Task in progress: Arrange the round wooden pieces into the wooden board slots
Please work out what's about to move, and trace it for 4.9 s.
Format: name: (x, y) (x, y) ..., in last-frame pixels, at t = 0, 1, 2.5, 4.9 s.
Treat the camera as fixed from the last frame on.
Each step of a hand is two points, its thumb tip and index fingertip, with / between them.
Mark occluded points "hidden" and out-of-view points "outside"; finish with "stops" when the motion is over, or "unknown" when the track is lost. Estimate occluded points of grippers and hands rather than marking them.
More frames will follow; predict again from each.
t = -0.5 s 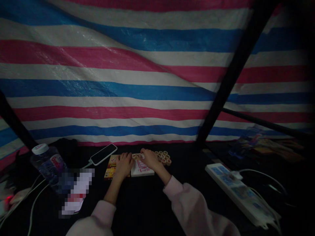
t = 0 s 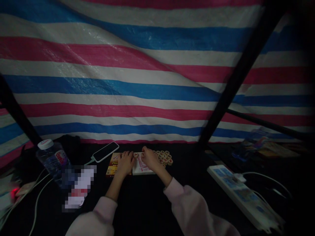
round wooden chess piece: (141, 155) (171, 166) stops
right hand: (144, 156)/(143, 151) (171, 170)/(168, 164) unknown

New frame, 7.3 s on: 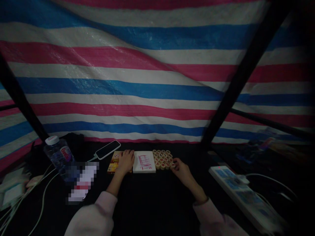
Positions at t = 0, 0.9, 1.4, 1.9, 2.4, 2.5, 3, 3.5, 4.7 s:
folded white paper sheet with red grid: (145, 162) (146, 161) (150, 161) (148, 158) (149, 159) (149, 159) (149, 153) (165, 182) (159, 193)
left hand: (134, 154)/(134, 151) (143, 163)/(144, 160) (144, 165)/(146, 166) (141, 158)/(144, 156) (141, 155)/(143, 155) (140, 156)/(143, 155) (138, 151)/(139, 150) (146, 165)/(147, 165) (157, 188)/(154, 189)
right hand: (172, 167)/(171, 162) (174, 157)/(175, 150) (175, 157)/(175, 152) stops

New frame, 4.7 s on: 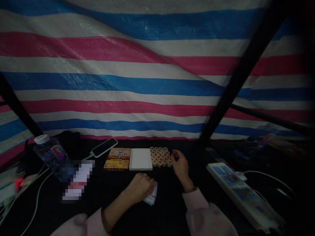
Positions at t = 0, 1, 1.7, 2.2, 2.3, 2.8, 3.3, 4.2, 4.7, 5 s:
folded white paper sheet with red grid: (152, 194) (152, 194) (152, 194) (152, 194) (152, 194) (154, 194) (149, 184) (149, 193) (140, 155) (142, 159)
left hand: (153, 185)/(151, 187) (154, 185)/(152, 185) (154, 184)/(152, 186) (155, 185)/(151, 188) (155, 185)/(151, 187) (156, 186)/(155, 186) (153, 196)/(157, 190) (145, 188)/(146, 191) (141, 153)/(140, 147) (139, 153)/(139, 148)

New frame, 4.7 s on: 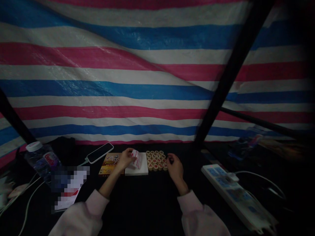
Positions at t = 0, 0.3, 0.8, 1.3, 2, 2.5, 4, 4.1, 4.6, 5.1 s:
left hand: (136, 157)/(135, 151) (135, 157)/(134, 153) (133, 155)/(136, 150) (132, 160)/(134, 156) (137, 164)/(140, 163) (137, 164)/(140, 164) (143, 168)/(143, 162) (142, 170)/(142, 162) (135, 174)/(136, 174) (125, 157)/(126, 154)
right hand: (168, 158)/(167, 154) (168, 158)/(167, 154) (167, 158)/(167, 154) (167, 158)/(167, 155) (168, 158)/(167, 155) (168, 158)/(167, 155) (168, 158)/(167, 154) (168, 158)/(167, 154) (167, 158)/(166, 157) (165, 161)/(164, 160)

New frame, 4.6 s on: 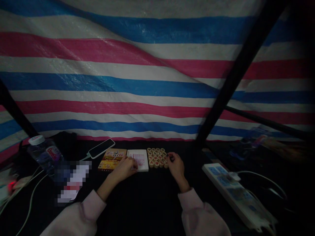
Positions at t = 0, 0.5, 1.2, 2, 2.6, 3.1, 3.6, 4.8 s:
round wooden chess piece: (166, 165) (166, 165) (167, 164) (130, 152) stops
round wooden chess piece: hidden hidden hidden hidden hidden hidden (165, 159) (143, 152)
left hand: (137, 170)/(138, 170) (127, 153)/(128, 151) stops
right hand: (168, 156)/(168, 154) (166, 159)/(166, 158) (167, 165)/(167, 164) (131, 154)/(131, 148) (131, 153)/(130, 148) (137, 154)/(136, 150) (164, 164)/(163, 161) (143, 154)/(142, 152)

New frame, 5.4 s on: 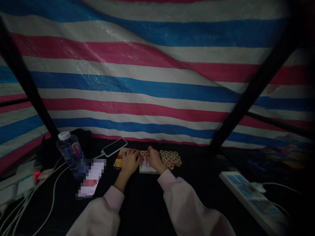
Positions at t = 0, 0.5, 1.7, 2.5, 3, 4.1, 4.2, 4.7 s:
round wooden chess piece: hidden hidden (170, 165) (150, 154) stops
right hand: (147, 155)/(147, 152) (149, 155)/(147, 152) (171, 169)/(171, 167) (151, 155)/(150, 148) (153, 155)/(150, 150) (167, 168)/(166, 165) stops

